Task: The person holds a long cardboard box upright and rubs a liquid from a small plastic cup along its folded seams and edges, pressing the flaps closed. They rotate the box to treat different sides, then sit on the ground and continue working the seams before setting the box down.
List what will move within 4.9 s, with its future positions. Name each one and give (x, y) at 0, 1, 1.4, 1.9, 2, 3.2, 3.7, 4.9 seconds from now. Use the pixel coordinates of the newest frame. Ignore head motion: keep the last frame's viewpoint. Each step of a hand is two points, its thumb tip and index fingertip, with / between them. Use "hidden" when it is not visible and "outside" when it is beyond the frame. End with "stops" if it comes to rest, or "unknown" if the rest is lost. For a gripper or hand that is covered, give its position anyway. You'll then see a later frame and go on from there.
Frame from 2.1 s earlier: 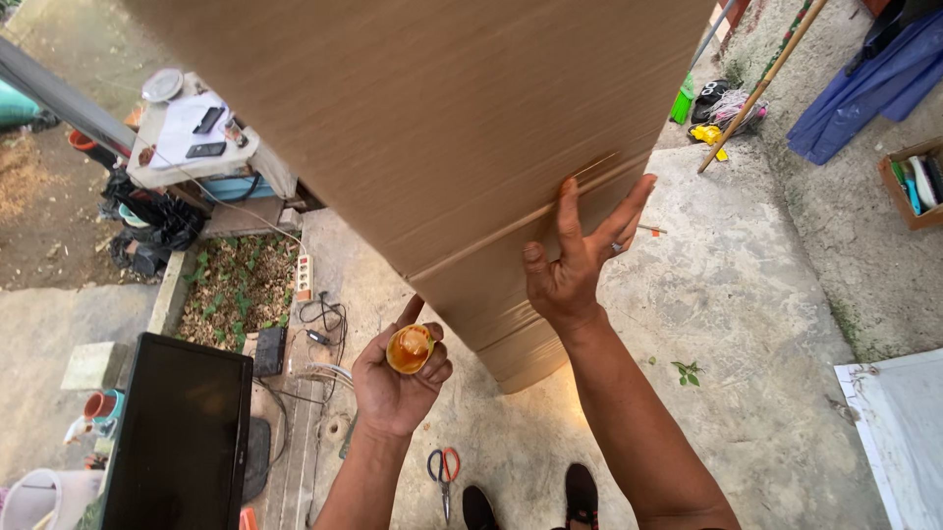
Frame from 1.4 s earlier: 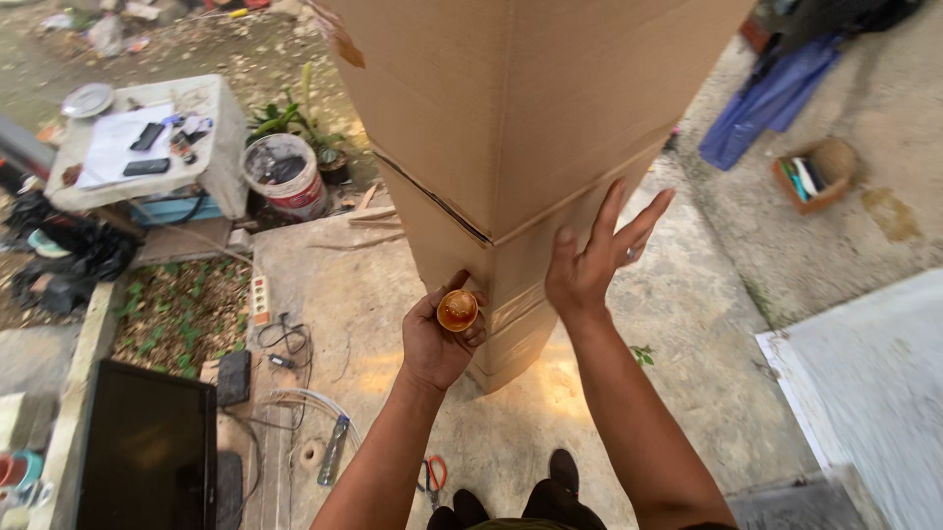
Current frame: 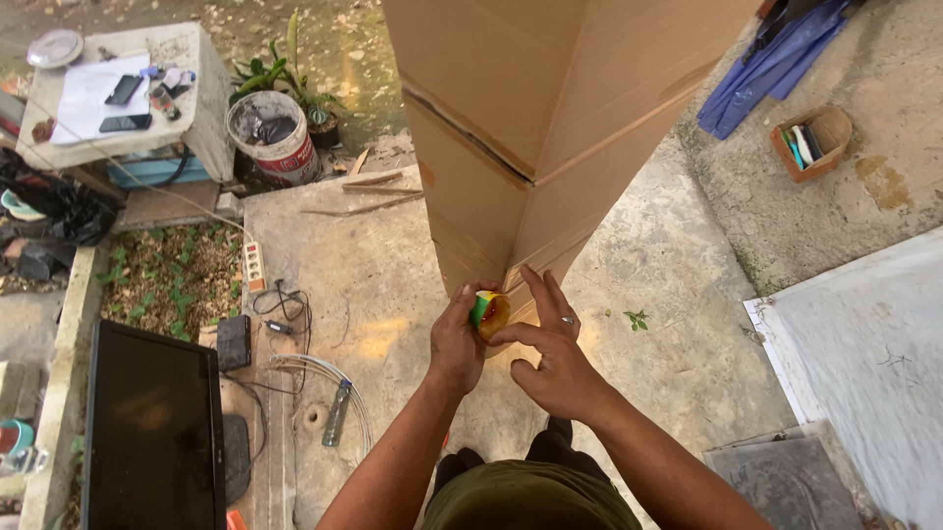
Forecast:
small yellow-green plastic cup: (489, 314) (470, 283) (470, 279) (478, 275) (481, 274) (462, 287) (452, 287) (466, 285)
left hand: (463, 285)/(493, 285) (457, 259)/(479, 237) (457, 254)/(484, 231) (462, 243)/(495, 228) (466, 241)/(499, 227) (453, 259)/(484, 243) (440, 259)/(473, 244) (453, 251)/(491, 237)
right hand: (523, 366)/(495, 350) (599, 185)/(629, 117) (512, 214)/(551, 162) (522, 216)/(568, 166) (527, 211)/(575, 160) (631, 167)/(668, 117) (524, 220)/(561, 161) (477, 264)/(513, 200)

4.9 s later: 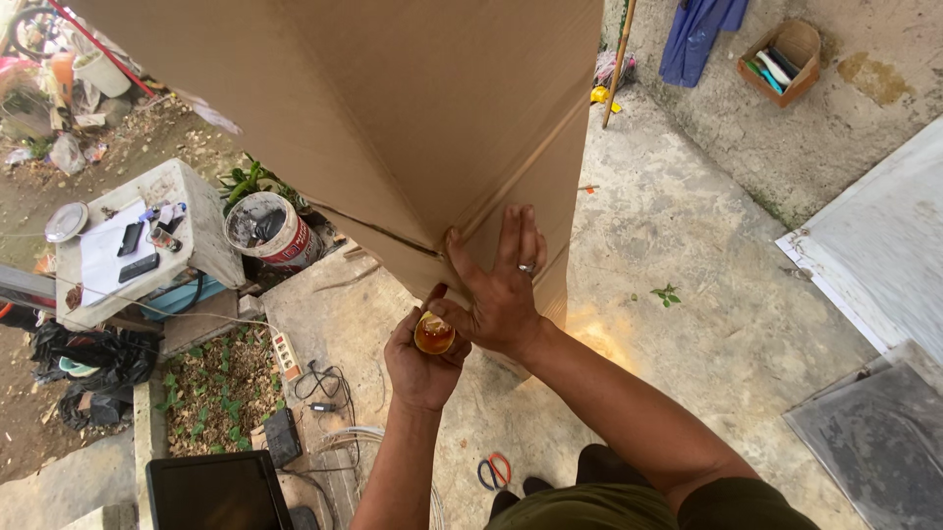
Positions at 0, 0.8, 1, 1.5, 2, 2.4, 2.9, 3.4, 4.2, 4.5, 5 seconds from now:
small yellow-green plastic cup: (435, 333) (427, 338) (421, 344) (440, 350) (480, 351) (493, 353) (458, 364) (444, 404) (419, 395) (415, 399) (408, 402)
left hand: (412, 303)/(445, 277) (406, 316)/(436, 290) (400, 322)/(430, 294) (411, 327)/(429, 292) (446, 340)/(475, 326) (457, 339)/(483, 326) (426, 349)/(449, 328) (413, 385)/(436, 364) (387, 377)/(408, 355) (381, 382)/(404, 360) (375, 384)/(399, 364)
right hand: (426, 316)/(443, 241) (459, 273)/(468, 209) (509, 193)/(533, 134) (479, 355)/(458, 313) (503, 401)/(480, 362) (527, 411)/(495, 380) (557, 223)/(552, 169) (526, 194)/(527, 132) (482, 224)/(478, 173) (459, 240)/(453, 192) (436, 272)/(412, 235)

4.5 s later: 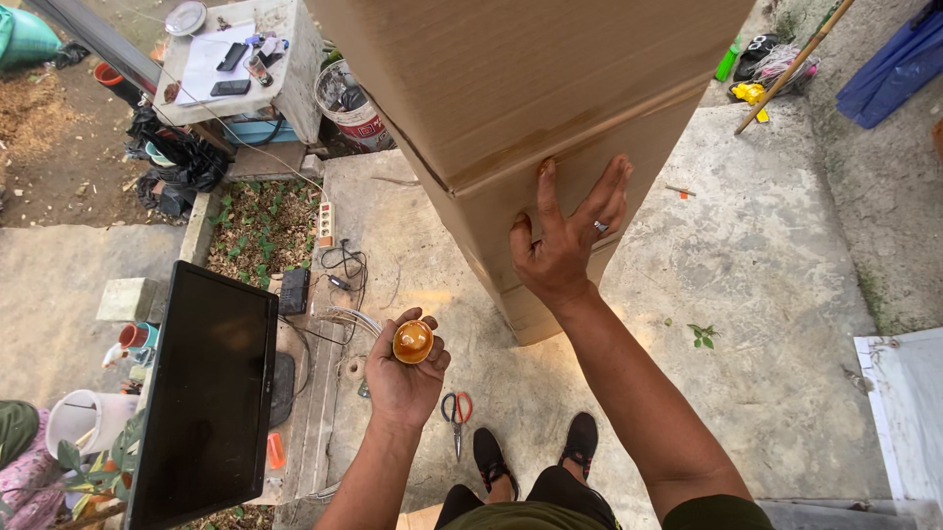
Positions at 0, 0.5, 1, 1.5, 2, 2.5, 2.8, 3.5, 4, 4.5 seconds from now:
small yellow-green plastic cup: (413, 342) (406, 340) (413, 328) (437, 321) (450, 317) (461, 281) (458, 286) (437, 289) (441, 285) (436, 275)
left hand: (389, 311)/(418, 300) (382, 310)/(412, 301) (392, 297)/(418, 292) (418, 290)/(442, 286) (433, 286)/(459, 278) (445, 246)/(476, 233) (446, 251)/(485, 241) (427, 257)/(468, 246) (438, 247)/(481, 242) (431, 237)/(478, 226)
right hand: (526, 207)/(542, 156) (487, 230)/(478, 184) (510, 232)/(497, 183) (529, 218)/(498, 174) (589, 229)/(543, 180) (688, 210)/(777, 111) (698, 176)/(779, 69) (591, 218)/(597, 149) (492, 247)/(492, 195) (507, 240)/(499, 199)

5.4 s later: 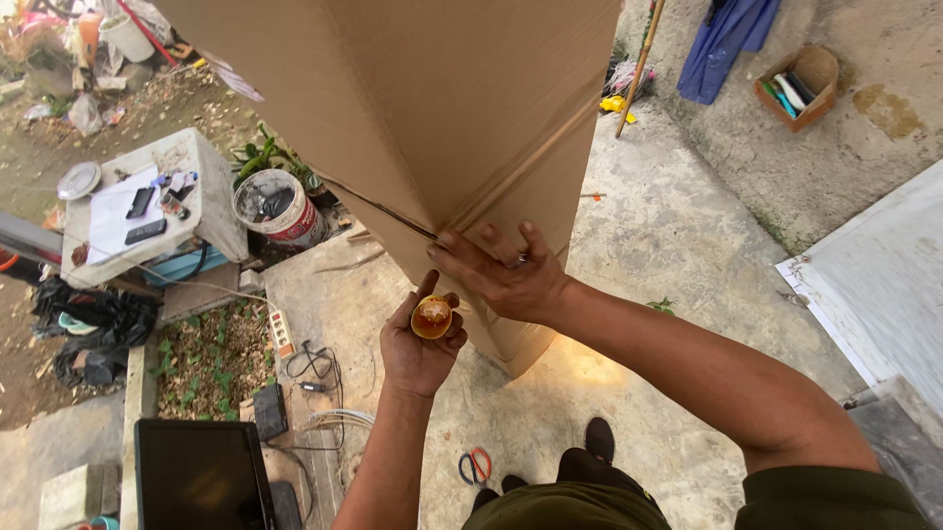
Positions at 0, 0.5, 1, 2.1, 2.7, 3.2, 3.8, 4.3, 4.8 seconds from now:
small yellow-green plastic cup: (432, 318) (415, 329) (405, 336) (467, 341) (448, 352) (436, 326) (434, 320) (440, 311) (444, 307)
left hand: (412, 290)/(437, 267) (396, 302)/(425, 279) (383, 309)/(418, 288) (434, 331)/(464, 315) (415, 340)/(440, 320) (405, 309)/(423, 285) (407, 298)/(429, 276) (412, 289)/(435, 267) (417, 283)/(440, 263)
right hand: (465, 265)/(436, 242) (568, 181)/(585, 102) (541, 209)/(557, 146) (511, 368)/(471, 344) (530, 362)/(498, 329) (558, 185)/(567, 114) (494, 248)/(465, 209) (488, 240)/(471, 194) (473, 245)/(450, 217)

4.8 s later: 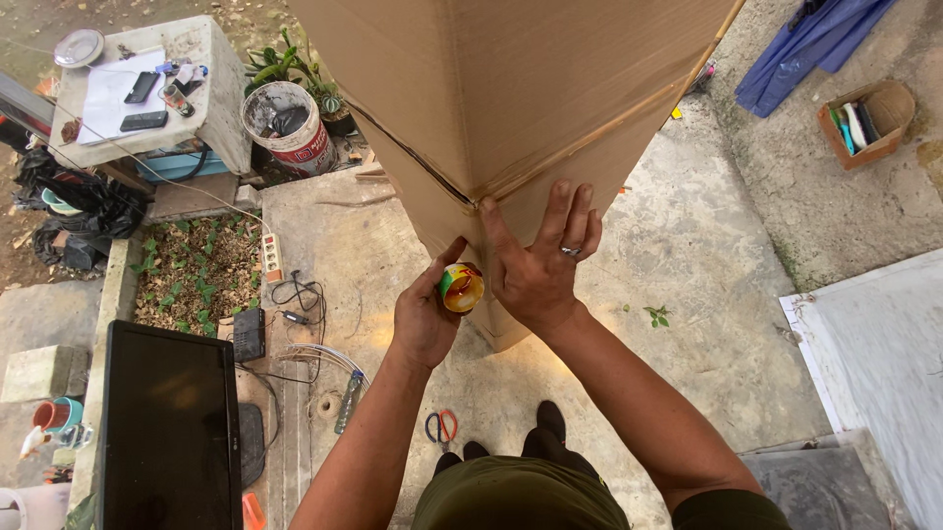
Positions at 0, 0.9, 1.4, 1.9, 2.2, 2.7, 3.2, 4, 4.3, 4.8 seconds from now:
small yellow-green plastic cup: (460, 289) (457, 289) (451, 291) (452, 287) (458, 277) (482, 256) (500, 253) (338, 355) (329, 365) (363, 284)
left hand: (437, 258)/(464, 240) (435, 260)/(459, 239) (430, 260)/(462, 241) (436, 249)/(470, 230) (441, 238)/(471, 218) (463, 212)/(492, 204) (476, 207)/(510, 209) (300, 349)/(332, 324) (295, 360)/(325, 333) (335, 283)/(361, 261)
right hand: (508, 232)/(491, 198) (521, 238)/(557, 157) (560, 245)/(565, 175) (554, 227)/(557, 155) (516, 228)/(489, 189) (575, 217)/(536, 174) (579, 256)/(542, 223) (541, 360)/(519, 324) (501, 377)/(480, 342) (441, 335)/(421, 302)

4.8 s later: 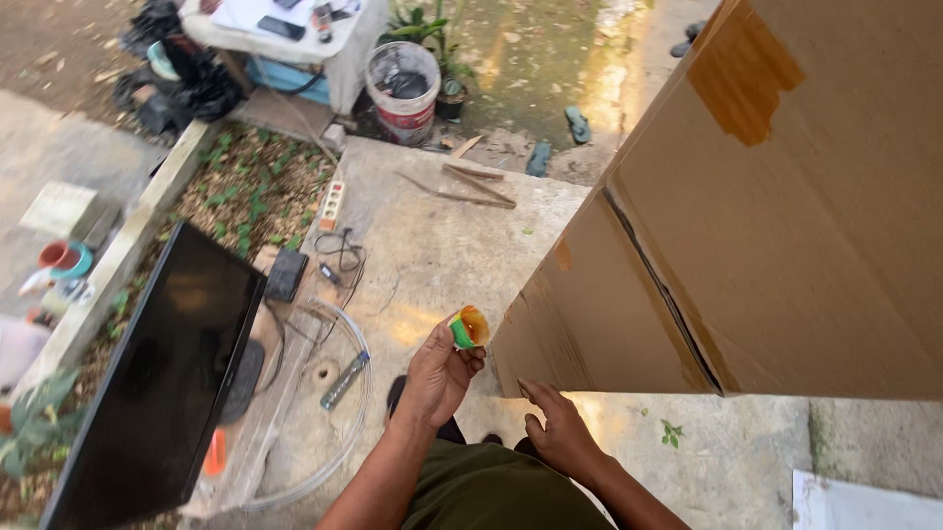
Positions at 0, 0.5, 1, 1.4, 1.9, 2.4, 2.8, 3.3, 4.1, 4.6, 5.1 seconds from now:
small yellow-green plastic cup: (469, 328) (505, 300) (528, 379) (557, 419) (535, 442) (504, 403) (499, 347) (522, 276) (528, 272) (518, 265) (529, 271)
left hand: (444, 318)/(472, 301) (488, 290)/(515, 280) (519, 350)/(545, 378) (544, 401)/(581, 399) (524, 425)/(564, 424) (496, 392)/(532, 390) (493, 329)/(529, 335) (519, 247)/(552, 265) (539, 251)/(562, 289) (529, 248)/(551, 282) (535, 251)/(554, 284)
right hand: (516, 409)/(508, 364) (510, 417)/(532, 377) (536, 496)/(575, 479) (548, 520)/(599, 506) (507, 506)/(527, 459) (462, 464)/(488, 424) outside/(518, 519) outside outside (575, 446)/(639, 496) (551, 396)/(613, 436)

